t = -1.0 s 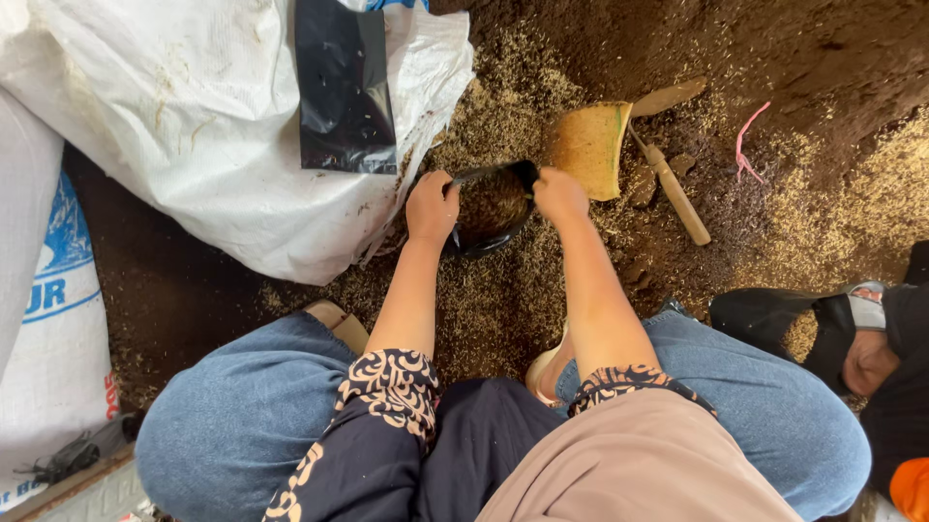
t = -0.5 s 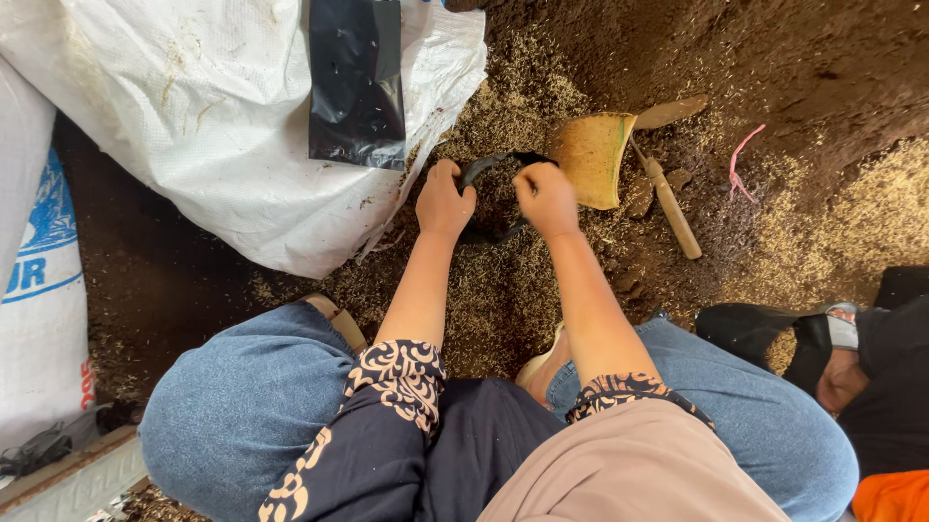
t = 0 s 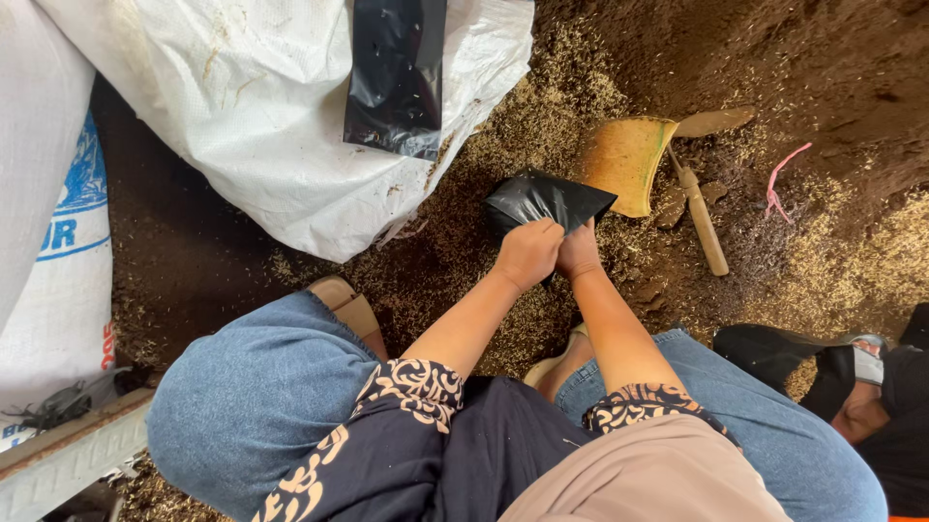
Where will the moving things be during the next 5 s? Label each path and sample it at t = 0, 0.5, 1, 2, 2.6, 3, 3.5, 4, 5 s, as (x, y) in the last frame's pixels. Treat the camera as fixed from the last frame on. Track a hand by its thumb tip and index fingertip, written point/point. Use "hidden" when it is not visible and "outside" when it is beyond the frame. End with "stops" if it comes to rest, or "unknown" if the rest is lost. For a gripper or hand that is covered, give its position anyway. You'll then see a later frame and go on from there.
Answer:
black plastic planting bag with soil: (543, 212) (548, 214) (531, 218) (528, 194) (503, 193) (505, 196) (512, 205) (492, 216) (506, 231)
yellow-green cut plastic scoop: (627, 164) (627, 164) (627, 164) (627, 164) (627, 164) (627, 164) (622, 156) (605, 152) (589, 147)
left hand: (557, 239)/(554, 242) (528, 188)/(523, 191) (523, 155)/(499, 185) (496, 179)/(467, 182) (462, 205)/(452, 207) (452, 212)/(443, 219) (494, 202)/(462, 200) (461, 154)/(450, 163) (536, 188)/(523, 157)
right hand: (547, 236)/(550, 215) (540, 239)/(537, 216) (540, 241)/(533, 221) (494, 189)/(491, 188) (555, 197)/(552, 205) (547, 201)/(550, 200) (594, 199)/(593, 197) (631, 168)/(647, 147) (601, 141)/(626, 116)

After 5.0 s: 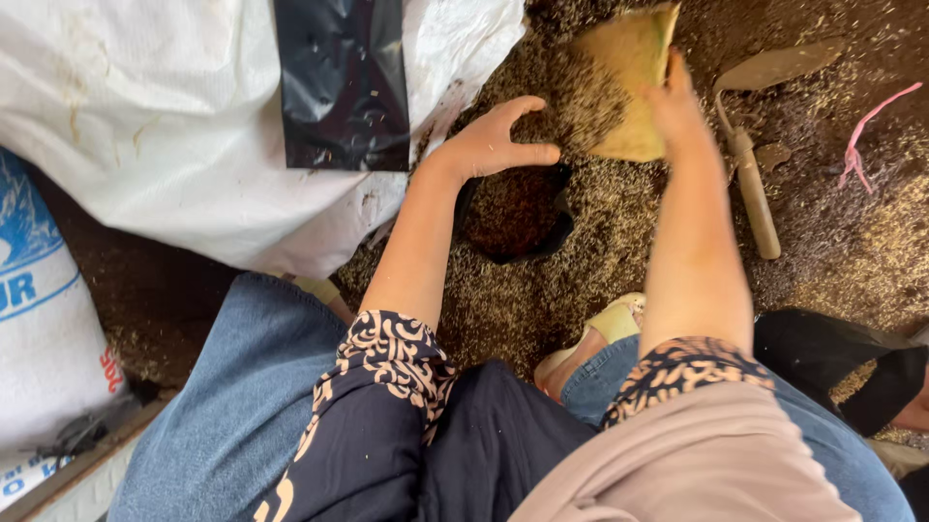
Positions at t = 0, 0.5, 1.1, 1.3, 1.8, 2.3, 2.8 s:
black plastic planting bag with soil: (512, 207) (507, 189) (515, 176) (500, 183) (515, 182) (506, 176) (520, 180)
yellow-green cut plastic scoop: (621, 84) (600, 111) (626, 81) (596, 128) stops
left hand: (548, 154)/(533, 108) (500, 125)/(497, 121) (507, 130)/(499, 118) (496, 129)/(488, 121) (497, 136)/(480, 121) (452, 197)/(432, 203) (465, 189)/(442, 194)
right hand: (637, 79)/(673, 38) (605, 124)/(664, 38) (610, 123)/(629, 83) (526, 198)/(505, 169) (541, 163)/(530, 132) (574, 170)/(589, 194) (585, 198)/(571, 175)

